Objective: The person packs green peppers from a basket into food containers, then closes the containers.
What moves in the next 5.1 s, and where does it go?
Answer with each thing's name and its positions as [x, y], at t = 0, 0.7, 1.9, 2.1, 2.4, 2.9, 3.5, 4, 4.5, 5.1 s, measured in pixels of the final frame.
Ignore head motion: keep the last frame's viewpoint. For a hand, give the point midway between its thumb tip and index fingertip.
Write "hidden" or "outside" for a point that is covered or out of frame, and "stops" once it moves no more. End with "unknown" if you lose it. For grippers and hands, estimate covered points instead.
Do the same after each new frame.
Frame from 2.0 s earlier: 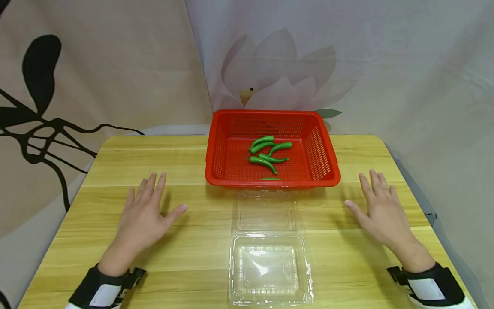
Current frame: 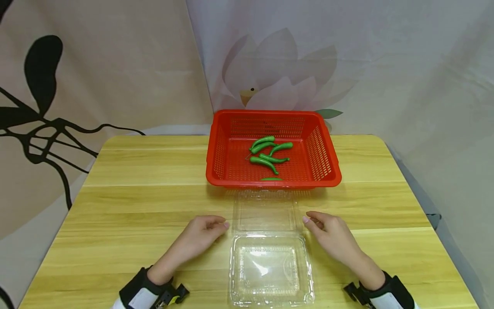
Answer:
clear plastic clamshell container: [269, 245] [268, 245] [266, 251] [266, 252] [266, 252] [265, 250] [259, 239] [254, 232] [251, 230] [247, 229]
left hand: [225, 223] [235, 233] [230, 245] [229, 246] [229, 247] [229, 246] [227, 236] [226, 234] [220, 231] [217, 230]
right hand: [301, 215] [293, 228] [294, 241] [294, 242] [294, 243] [293, 242] [285, 226] [280, 216] [278, 213] [291, 197]

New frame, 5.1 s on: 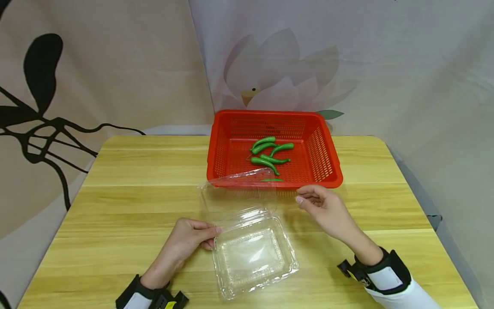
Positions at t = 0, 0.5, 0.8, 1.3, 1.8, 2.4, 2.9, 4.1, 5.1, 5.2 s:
green pepper: [272, 180] [272, 180] [272, 180] [272, 180] [272, 180] [272, 180] [268, 180] [280, 160] [288, 152] [287, 154]
right hand: [293, 198] [297, 169] [288, 156] [275, 150] [267, 173] [265, 179] [267, 179] [274, 160] [282, 156] [281, 159]

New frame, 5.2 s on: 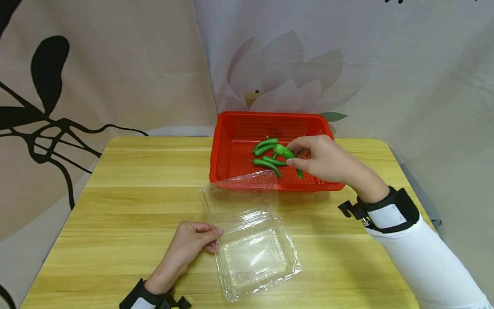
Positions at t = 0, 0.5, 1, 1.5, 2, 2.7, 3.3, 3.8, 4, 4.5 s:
green pepper: [289, 155] [285, 176] [275, 197] [262, 224] [255, 238] [253, 244] [252, 246] [251, 244] stops
right hand: [283, 161] [280, 182] [270, 202] [258, 228] [255, 244] [256, 247] [254, 246] [252, 247] [249, 246] [250, 217]

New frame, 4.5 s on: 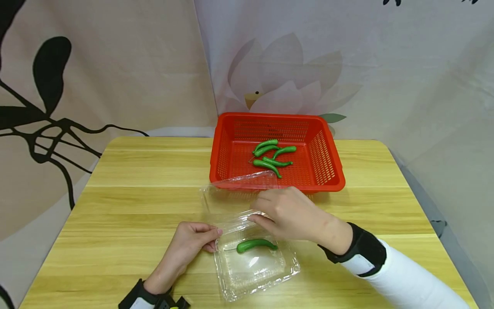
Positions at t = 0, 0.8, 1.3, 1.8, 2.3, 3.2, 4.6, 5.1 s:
green pepper: [277, 163] [277, 163] [277, 163] [277, 163] [277, 163] hidden hidden [270, 143]
right hand: [250, 218] [250, 170] [256, 146] [259, 139] [260, 154] [264, 167] [271, 159] [268, 149]

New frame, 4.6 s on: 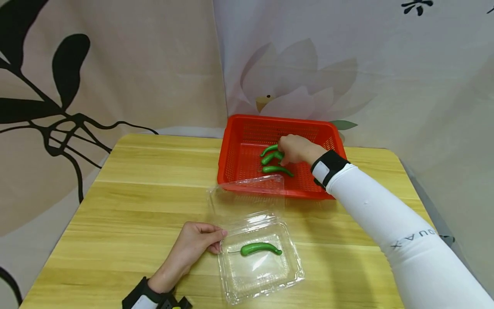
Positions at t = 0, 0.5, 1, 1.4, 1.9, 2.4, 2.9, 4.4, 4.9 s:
green pepper: hidden [280, 147] [280, 146] [281, 144] [284, 148] [288, 146] [285, 158] [251, 254] [250, 260]
right hand: [280, 163] [277, 153] [273, 153] [276, 153] [277, 155] [278, 151] [274, 163] [251, 258] [255, 263]

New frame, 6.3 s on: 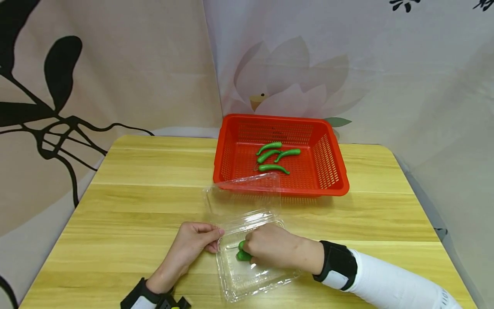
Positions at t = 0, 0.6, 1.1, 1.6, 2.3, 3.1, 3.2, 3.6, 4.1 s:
green pepper: [246, 257] [256, 254] stops
right hand: [251, 259] [243, 238] [257, 200] [273, 161] [274, 140] [269, 145] [268, 148] [264, 156] [265, 164]

